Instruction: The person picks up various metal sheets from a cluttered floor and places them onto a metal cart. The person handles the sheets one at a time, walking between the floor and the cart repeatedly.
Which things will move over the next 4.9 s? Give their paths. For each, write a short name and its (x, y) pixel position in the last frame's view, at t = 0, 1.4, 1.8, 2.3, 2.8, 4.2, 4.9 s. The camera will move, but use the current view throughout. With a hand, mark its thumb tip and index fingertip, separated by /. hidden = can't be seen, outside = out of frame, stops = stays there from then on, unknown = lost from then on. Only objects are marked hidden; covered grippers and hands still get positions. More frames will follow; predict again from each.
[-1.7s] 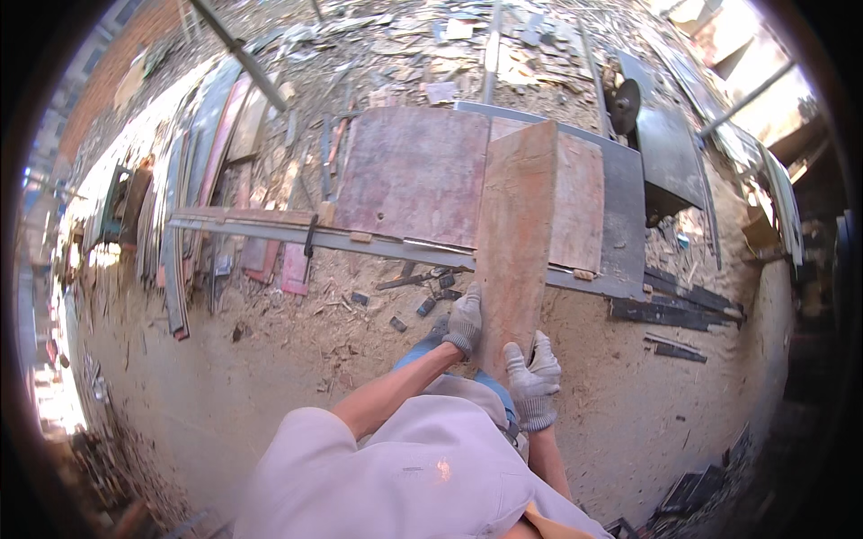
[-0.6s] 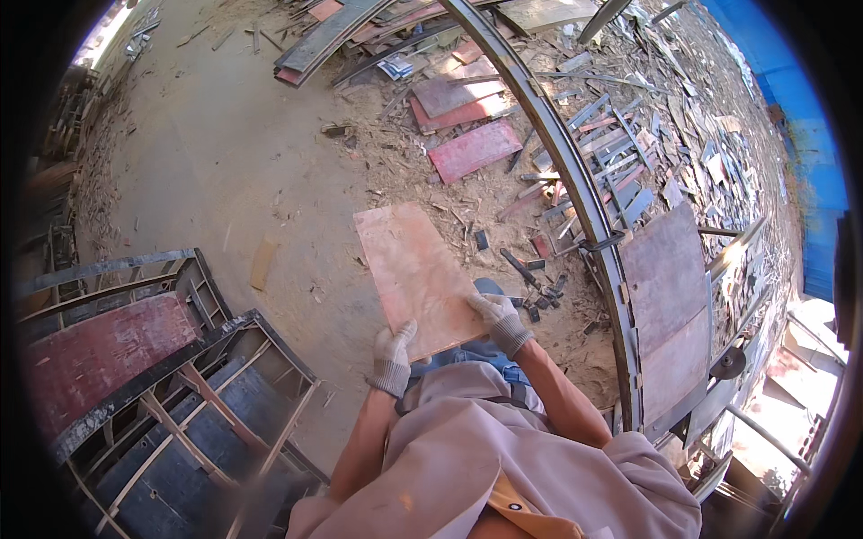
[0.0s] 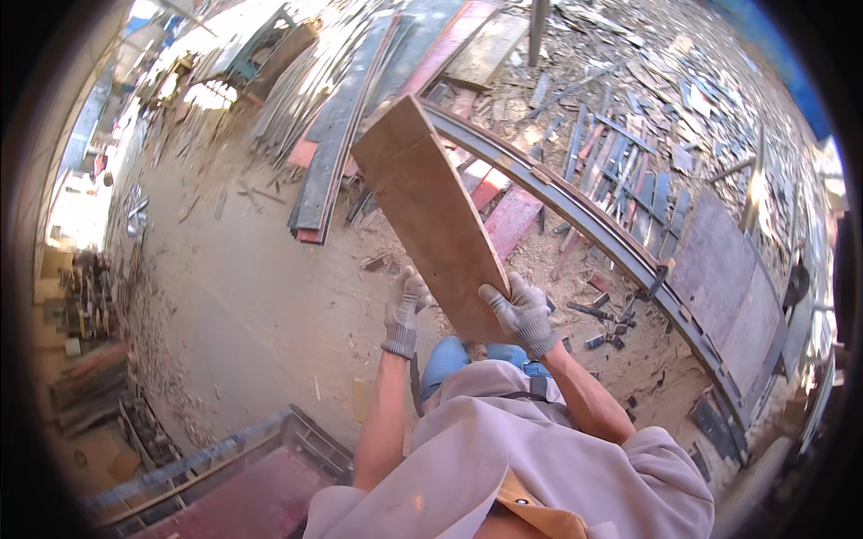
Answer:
reddish plywood board: (434, 216) (756, 441) (774, 399) (761, 367) (760, 362) (798, 354) (773, 379)
left hand: (410, 282)/(415, 273) (740, 452)/(735, 445) (745, 403)/(747, 386) (740, 406)/(742, 392) (742, 400)/(744, 389) (779, 369)/(779, 377) (775, 374)/(779, 350)
right hand: (487, 293)/(493, 291) (743, 468)/(739, 466) (767, 423)/(770, 421) (751, 396)/(756, 390) (750, 391)/(752, 392) (793, 394)/(795, 381) (768, 414)/(762, 415)

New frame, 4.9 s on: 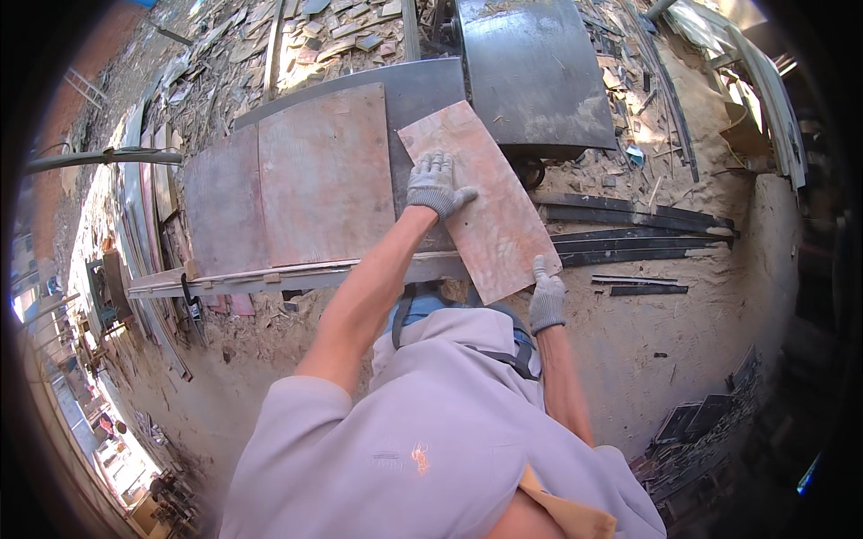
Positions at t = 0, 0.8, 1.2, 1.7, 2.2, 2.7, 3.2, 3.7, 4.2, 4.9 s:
reddish plywood board: (480, 199) (492, 209) (473, 208) (434, 273) (437, 299) (467, 316) (460, 222) (420, 205) (428, 217) (431, 155)
sliding saw table with fence: (321, 186) (321, 186) (321, 186) (321, 186) (321, 186) (321, 186) (321, 186) (321, 186) (328, 172) (329, 119)
left hand: (473, 189)/(446, 151) (410, 153)/(434, 151) (357, 206)/(378, 181) (306, 314)/(322, 285) (311, 304)/(330, 289) (350, 258)/(367, 276) (354, 212)/(339, 200) (334, 215)/(315, 198) (361, 248)/(335, 226) (354, 185)/(340, 170)
right hand: (538, 256)/(528, 264) (557, 275)/(553, 271) (605, 260)/(593, 256) (599, 245)/(593, 230) (586, 275)/(577, 273) (614, 296)/(599, 293) (558, 244)/(554, 244) (508, 223)/(505, 223) (511, 245)/(519, 242) (522, 186)/(529, 175)

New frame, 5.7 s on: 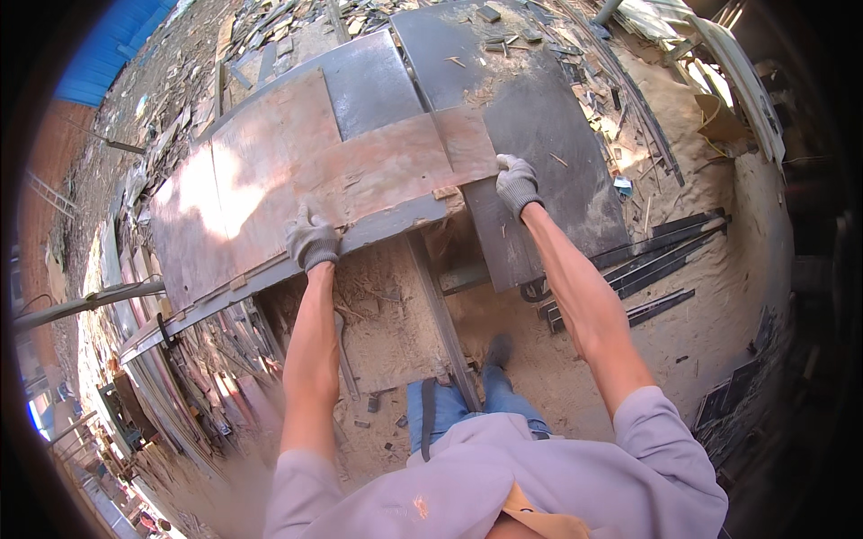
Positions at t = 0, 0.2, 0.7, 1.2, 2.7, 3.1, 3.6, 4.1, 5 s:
reddish plywood board: (384, 172) (379, 148) (399, 186) (422, 292) (436, 298) (426, 299) (434, 311) (487, 406) (519, 405)
sliding saw table with fence: (280, 168) (285, 136) (321, 135) (305, 262) (295, 289) (289, 265) (327, 253) (360, 388) (375, 405)
small plywood offcut: (467, 143) (473, 129) (660, 427) hidden hidden hidden hidden hidden hidden
small plywood offcut: hidden hidden hidden hidden hidden (513, 297) (702, 489) hidden hidden
left hand: (315, 216)/(304, 205) (313, 190)/(303, 178) (342, 228)/(326, 209) (371, 334)/(348, 325) (381, 352)/(384, 345) (376, 347)/(379, 341) (397, 359)/(386, 349) (465, 440)/(450, 433) (486, 443)/(488, 435)
right hand: (506, 171)/(501, 158) (495, 155)/(500, 147) (665, 445)/(659, 440) (552, 314)/(555, 303) (522, 283)/(521, 276) (518, 326)/(523, 314) (686, 494)/(682, 488) (560, 410)/(567, 390) (556, 408)/(569, 387)

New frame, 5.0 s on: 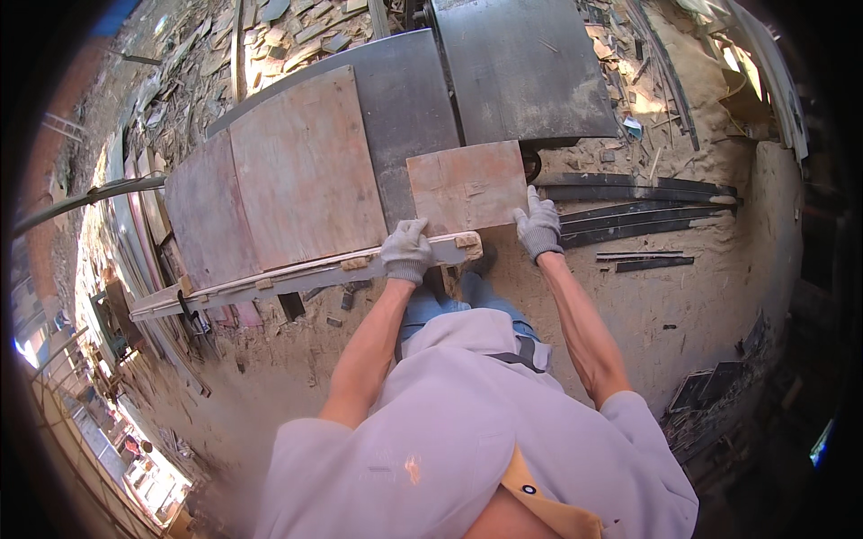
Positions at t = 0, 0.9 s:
reddish plywood board: (467, 186) (442, 192)
sliding saw table with fence: (307, 172) (297, 196)
right hand: (517, 213)/(535, 189) (526, 191)/(536, 174)

